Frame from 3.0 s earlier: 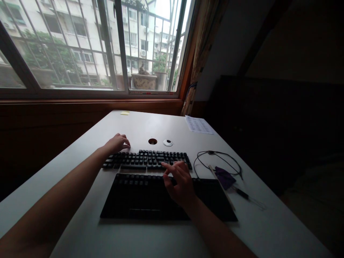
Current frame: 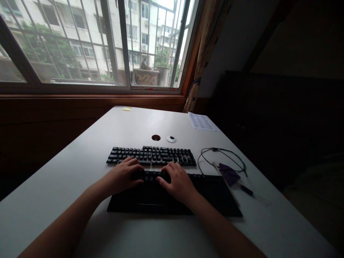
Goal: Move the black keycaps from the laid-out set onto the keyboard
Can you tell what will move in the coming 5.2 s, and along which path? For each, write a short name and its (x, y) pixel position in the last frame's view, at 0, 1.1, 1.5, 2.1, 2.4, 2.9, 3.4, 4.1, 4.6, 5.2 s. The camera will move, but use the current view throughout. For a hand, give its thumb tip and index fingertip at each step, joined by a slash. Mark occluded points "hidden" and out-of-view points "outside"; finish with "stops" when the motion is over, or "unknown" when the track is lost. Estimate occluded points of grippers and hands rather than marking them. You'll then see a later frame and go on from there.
left hand: (141, 181)/(144, 172) (130, 166)/(132, 167) (129, 166)/(131, 167) (128, 166)/(131, 167) (128, 166)/(131, 167) (128, 165)/(130, 167) (127, 166)/(130, 167) (128, 166)/(131, 167) (131, 158)/(132, 159) (142, 145)/(143, 145)
right hand: (159, 179)/(163, 174) (161, 207)/(154, 186) (161, 207)/(155, 185) (162, 205)/(155, 184) (162, 203)/(155, 185) (166, 196)/(155, 184) (167, 197)/(158, 184) (167, 194)/(158, 183) (168, 193)/(158, 186) (169, 194)/(162, 182)

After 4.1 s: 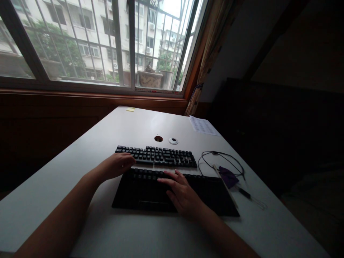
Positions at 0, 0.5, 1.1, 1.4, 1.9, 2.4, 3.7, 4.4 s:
black keycap: (148, 148) (148, 148) (148, 148) (148, 146) (146, 144) (152, 152) (159, 173) (163, 176)
left hand: (132, 164)/(135, 166) (136, 156)/(137, 157) (145, 145)/(146, 145) (148, 147)/(147, 146) (147, 145)/(145, 144) (151, 153)/(150, 152) (158, 173)/(158, 174) (161, 180)/(162, 176)
right hand: (170, 192)/(161, 181) (171, 191)/(161, 184) (172, 192)/(166, 180) (172, 193)/(166, 180) (171, 194)/(167, 180) (177, 186)/(173, 180) (182, 179)/(177, 177) (179, 182)/(174, 179)

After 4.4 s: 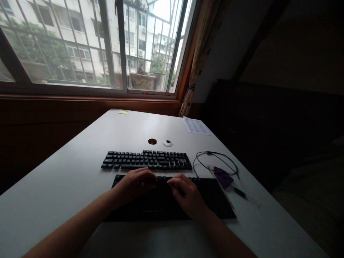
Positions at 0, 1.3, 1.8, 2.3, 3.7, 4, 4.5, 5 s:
black keycap: (156, 183) (165, 191) (164, 190) (163, 190) (153, 180) stops
left hand: (154, 187)/(156, 182) (161, 196)/(163, 191) (161, 193)/(161, 192) (160, 191)/(160, 192) (148, 186)/(155, 176) (147, 187)/(153, 177) stops
right hand: (174, 187)/(168, 184) (168, 194)/(166, 190) (167, 194)/(166, 189) (166, 193)/(164, 189) (171, 183)/(172, 181) (170, 183)/(171, 181) (166, 186)/(165, 183) (162, 188)/(162, 186)

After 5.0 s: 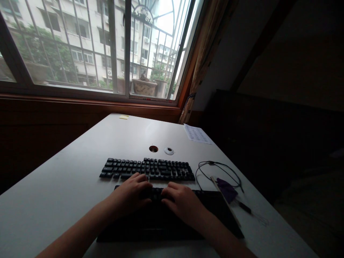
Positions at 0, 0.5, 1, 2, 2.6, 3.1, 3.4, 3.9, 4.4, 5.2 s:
left hand: (146, 200)/(153, 190) (146, 200)/(153, 189) (147, 201)/(153, 191) (146, 200)/(152, 190) (143, 200)/(151, 188) (133, 185)/(133, 189) (129, 180)/(125, 184) (125, 175)/(122, 179) (124, 174)/(121, 178) (126, 169)/(125, 172)
right hand: (165, 201)/(164, 199) (165, 200)/(165, 199) (165, 199)/(164, 199) (164, 198)/(164, 200) (170, 210)/(164, 191) (168, 214)/(160, 196) (167, 213)/(160, 199) (168, 211)/(161, 197) (171, 212)/(162, 199) (170, 212)/(162, 195)

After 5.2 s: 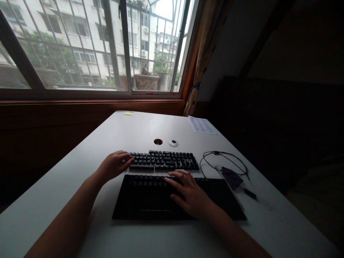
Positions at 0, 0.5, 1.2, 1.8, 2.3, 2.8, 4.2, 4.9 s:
black keycap: (151, 152) (151, 152) (151, 151) (147, 151) (153, 162) (163, 183) (169, 190) (170, 195)
purple cloth: (232, 178) (232, 178) (232, 178) (232, 178) (232, 178) hidden (192, 186) (175, 192)
left hand: (133, 160)/(132, 163) (144, 151)/(145, 151) (150, 151)/(152, 151) (148, 150)/(148, 150) (152, 164)/(154, 160) (158, 188)/(159, 175) (167, 195)/(163, 187) (169, 200)/(166, 193)
right hand: (174, 196)/(166, 182) (175, 195)/(166, 189) (176, 196)/(168, 186) (175, 195)/(169, 186) (177, 192)/(171, 187) (214, 162)/(211, 158) (192, 182)/(192, 181) (177, 197)/(171, 193)

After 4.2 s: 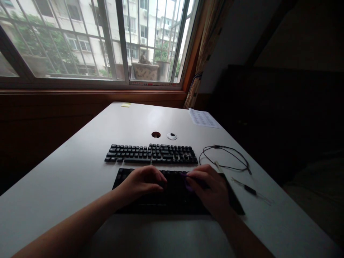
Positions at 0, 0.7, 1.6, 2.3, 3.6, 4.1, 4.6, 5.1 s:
black keycap: (164, 185) (165, 191) (167, 192) (166, 189) (165, 189) (165, 189) (165, 187) (162, 182)
purple cloth: (190, 182) (170, 188) (181, 183) (171, 186) (170, 187) (170, 187) (170, 186) (172, 183)
left hand: (162, 190)/(158, 182) (165, 196)/(162, 188) (166, 198)/(163, 191) (167, 194)/(166, 188) (166, 193)/(164, 188) (165, 193)/(165, 189) (165, 193)/(164, 188) (160, 185)/(157, 181)
right hand: (189, 178)/(189, 177) (173, 192)/(166, 189) (176, 197)/(172, 196) (174, 195)/(168, 190) (175, 193)/(169, 189) (174, 194)/(168, 190) (174, 195)/(167, 190) (179, 187)/(174, 184)

